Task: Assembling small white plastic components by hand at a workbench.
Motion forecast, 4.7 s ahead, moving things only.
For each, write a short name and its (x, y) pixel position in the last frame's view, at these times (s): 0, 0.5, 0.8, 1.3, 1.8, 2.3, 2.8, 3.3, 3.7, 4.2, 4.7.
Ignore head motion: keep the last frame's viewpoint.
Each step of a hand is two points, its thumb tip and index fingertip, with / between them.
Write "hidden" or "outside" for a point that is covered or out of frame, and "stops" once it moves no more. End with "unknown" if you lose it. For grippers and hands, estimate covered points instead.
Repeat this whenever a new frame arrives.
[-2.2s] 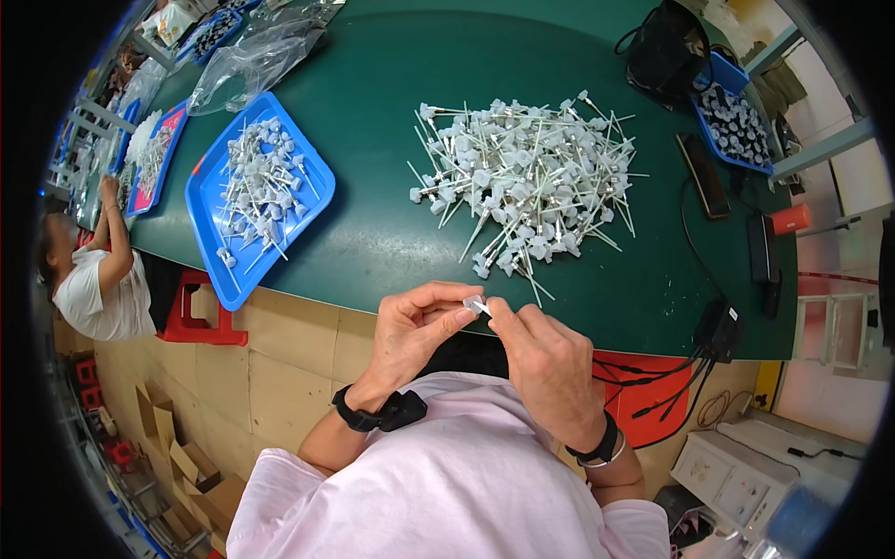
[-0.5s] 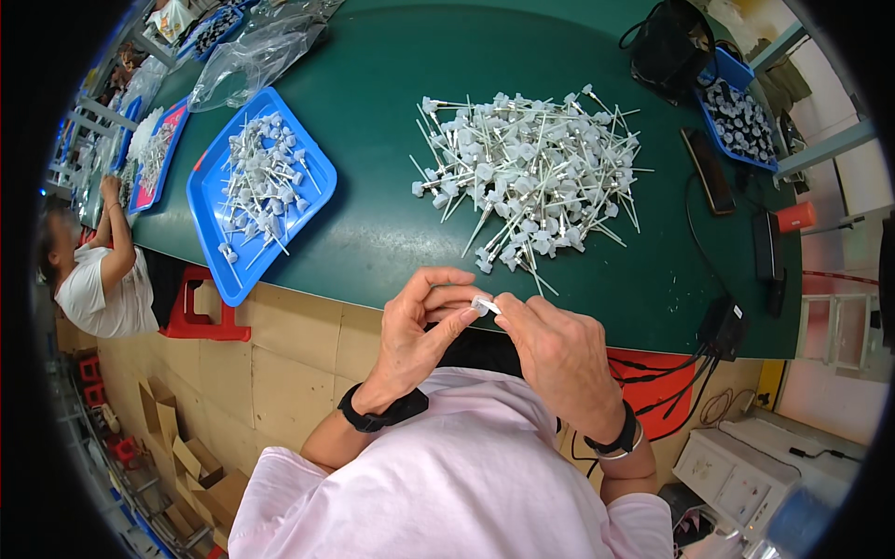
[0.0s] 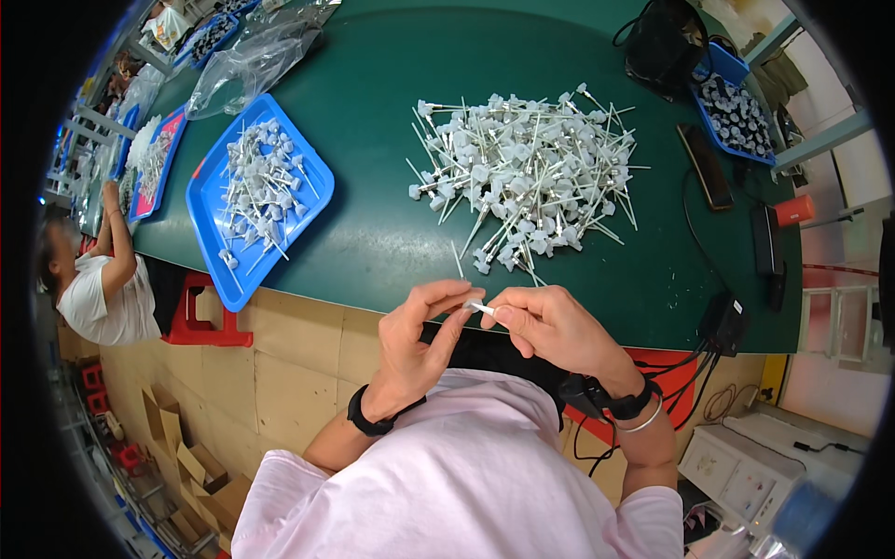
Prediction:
white-tipped tweezers: (488, 310) (495, 313) (486, 317) (485, 306) (487, 301) (486, 305) (485, 303) (492, 302) (489, 302) (486, 304) (507, 302)
left hand: (464, 311)/(457, 282) (459, 303)/(451, 268) (456, 297)/(449, 268) (461, 305)/(459, 270) (465, 306)/(457, 273) (463, 306)/(455, 270) (463, 309)/(453, 268) (465, 309)/(450, 265) stops
right hand: (496, 313)/(491, 324) (506, 323)/(501, 313) (487, 329)/(493, 314) (486, 318)/(492, 303) (486, 313)/(495, 300) (492, 309)/(481, 313) (489, 307)/(480, 319) (495, 317)/(502, 302) (494, 317)/(501, 303) (490, 317)/(499, 307) (510, 317)/(516, 300)

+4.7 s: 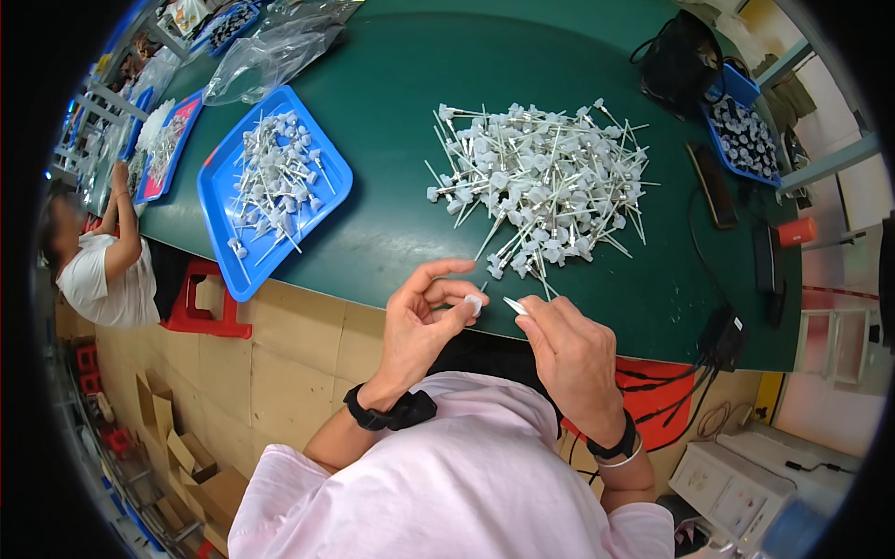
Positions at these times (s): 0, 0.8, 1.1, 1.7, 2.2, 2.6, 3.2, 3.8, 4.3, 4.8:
white-tipped tweezers: (519, 307) (517, 325) (514, 318) (519, 293) (482, 312) stops
white plastic component with stem: (432, 194) (432, 194) (432, 194) (439, 245) (447, 298) (455, 304) stops
left hand: (471, 305)/(467, 264) (304, 220)/(301, 203) (374, 208)/(375, 193) (436, 253)/(426, 258) (456, 314)/(463, 287) (460, 320)/(465, 292) (463, 314)/(460, 289) (466, 317)/(464, 292) stops
right hand: (521, 322)/(528, 306) (521, 337)/(521, 320) (518, 330)/(519, 311) (515, 309)/(515, 285) (485, 328)/(485, 300) (480, 329)/(484, 305) (476, 327)/(486, 301) (480, 327)/(486, 304) (483, 330)/(490, 309) (488, 325)/(488, 310)

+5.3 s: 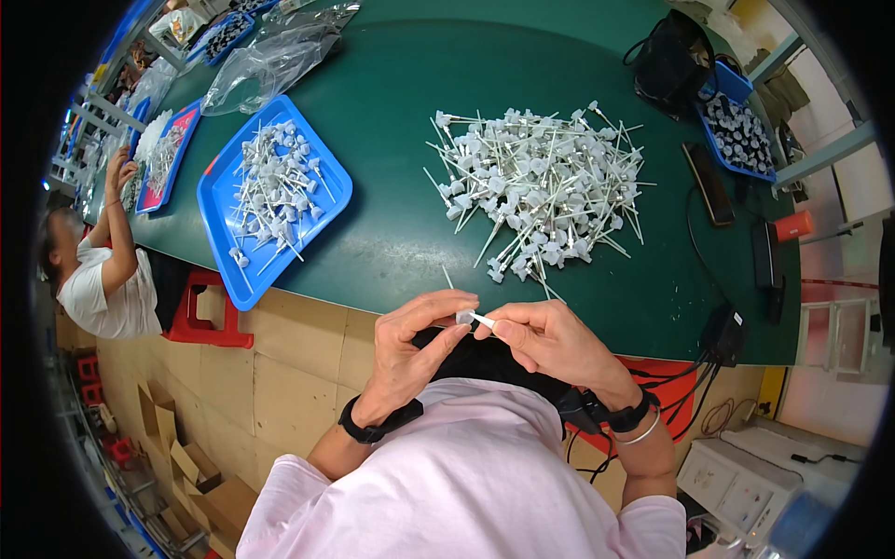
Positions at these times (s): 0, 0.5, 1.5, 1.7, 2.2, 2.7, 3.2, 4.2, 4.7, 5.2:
white-tipped tweezers: (487, 321) (490, 319) (488, 318) (488, 316) (489, 319) (486, 321) (500, 307) (524, 319) (489, 303) (493, 307)
white plastic component with stem: (453, 212) (453, 212) (453, 212) (453, 212) (453, 212) (453, 212) (453, 212) (451, 212) (468, 284) (473, 299)
left hand: (465, 327)/(470, 303) (464, 325)/(470, 302) (466, 324)/(476, 303) (465, 324)/(476, 304) (468, 327)/(479, 305) (467, 330)/(480, 308) (458, 319)/(471, 306) (437, 213)/(445, 207) (467, 298)/(453, 285) (470, 314)/(476, 293)
right hand: (492, 324)/(482, 338) (497, 334)/(507, 323) (489, 332)/(500, 318) (490, 329)/(503, 319) (495, 333)/(499, 318) (497, 327)/(507, 327) (508, 315)/(516, 318) (532, 326)/(531, 319) (488, 318)/(498, 298) (491, 319)/(502, 302)

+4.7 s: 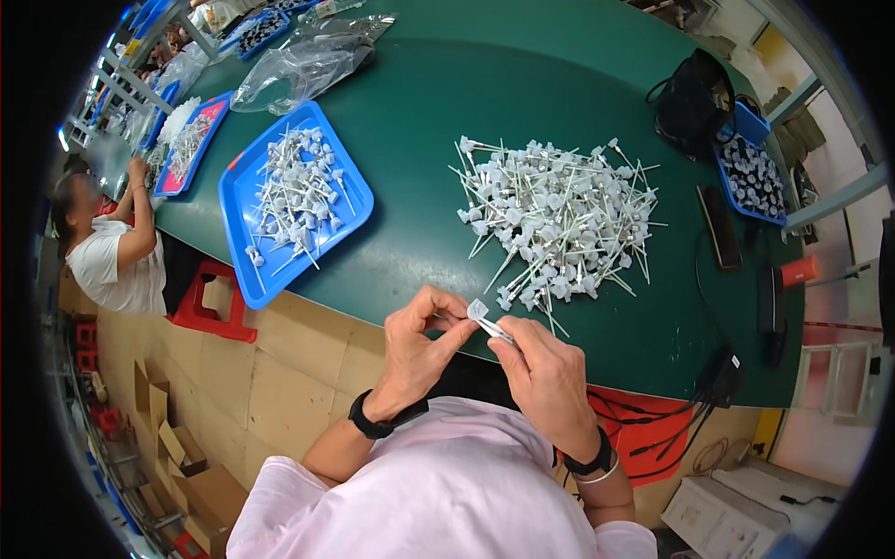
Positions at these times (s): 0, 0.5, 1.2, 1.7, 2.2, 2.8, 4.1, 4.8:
white-tipped tweezers: (495, 330) (499, 334) (497, 335) (502, 337) (503, 339) (502, 346) stops
white plastic component with stem: (477, 310) (480, 325) (483, 330) (485, 333) (486, 335) (487, 340) stops
left hand: (474, 322)/(462, 309) (476, 338)/(483, 318) (478, 344)/(483, 325) (479, 345)/(486, 326) (481, 348)/(488, 328) (479, 353)/(487, 333) stops
right hand: (493, 344)/(504, 326) (496, 346)/(507, 330) (500, 348)/(510, 337) (504, 351)/(514, 342) (506, 352)/(517, 346) (510, 351)/(507, 359) (503, 360)/(517, 354) (504, 358)/(516, 356)

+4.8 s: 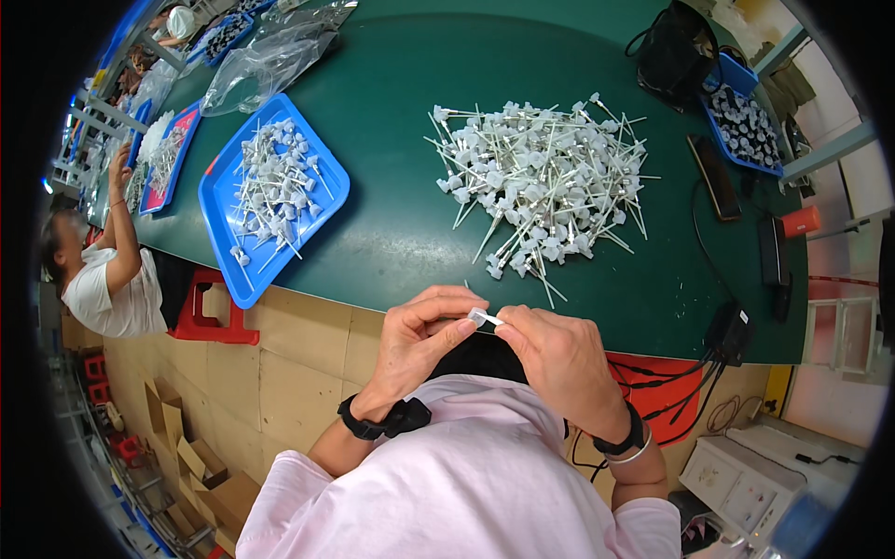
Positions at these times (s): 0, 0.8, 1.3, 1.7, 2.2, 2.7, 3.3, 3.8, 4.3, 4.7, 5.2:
white-tipped tweezers: (494, 320) (504, 313) (521, 315) (536, 317) (518, 306) (502, 307) (497, 305) (495, 302) (498, 305) (496, 312) (495, 315)
white plastic component with stem: hidden hidden hidden (463, 197) (469, 292) (477, 294) (478, 297) (479, 296) (477, 300) (472, 306) (473, 307)
left hand: (473, 329)/(481, 306) (468, 318)/(476, 311) (300, 208)/(278, 181) (460, 203)/(463, 193) (465, 292)/(462, 275) (473, 307)/(476, 286) (477, 313)/(473, 290) (476, 312)/(474, 288) (474, 317)/(474, 293) (468, 319)/(471, 296) (468, 321)/(471, 298)
right hand: (499, 329)/(512, 326) (513, 323)/(521, 321) (529, 323)/(530, 319) (540, 325)/(542, 318) (513, 321)/(523, 302) (498, 321)/(508, 301) (494, 320)/(506, 301) (497, 319)/(506, 304) (500, 319)/(508, 307) (507, 313)/(503, 330) (508, 323)/(509, 329)

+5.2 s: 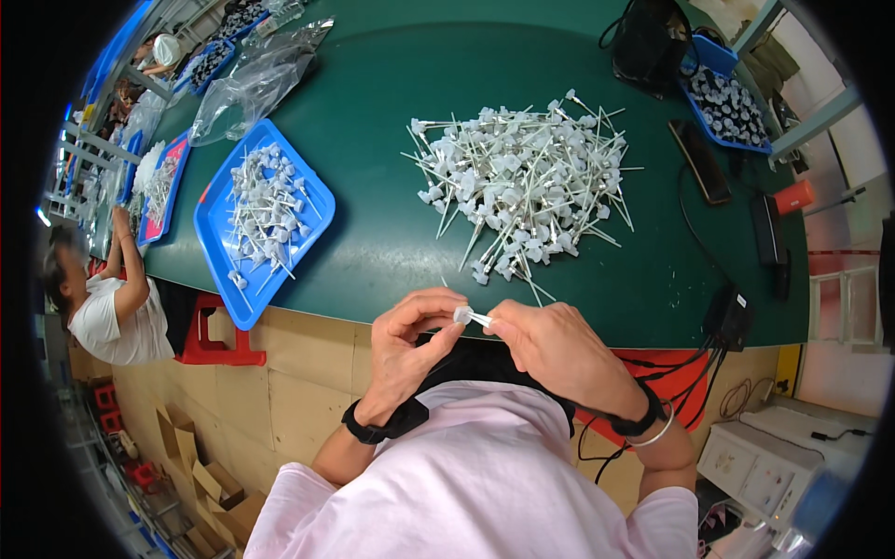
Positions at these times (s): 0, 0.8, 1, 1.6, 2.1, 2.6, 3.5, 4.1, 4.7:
white-tipped tweezers: (482, 320) (482, 313) (482, 314) (481, 317) (481, 322) (491, 316) (501, 313) (518, 316) (468, 311)
white plastic component with stem: hidden hidden hidden hidden hidden hidden hidden (443, 192) (448, 293)
left hand: (457, 328)/(458, 306) (461, 329)/(457, 304) (461, 330)/(459, 304) (461, 330)/(460, 306) (458, 331)/(461, 310) (450, 317)/(453, 307) (282, 234)/(286, 227) (429, 202)/(441, 189) (454, 308)/(445, 283)
right hand: (496, 327)/(498, 333) (488, 331)/(492, 313) (487, 332)/(493, 312) (488, 334)/(489, 314) (490, 323)/(496, 335) (503, 328)/(499, 314) (512, 323)/(505, 309) (521, 327)/(519, 314) (474, 325)/(476, 307)

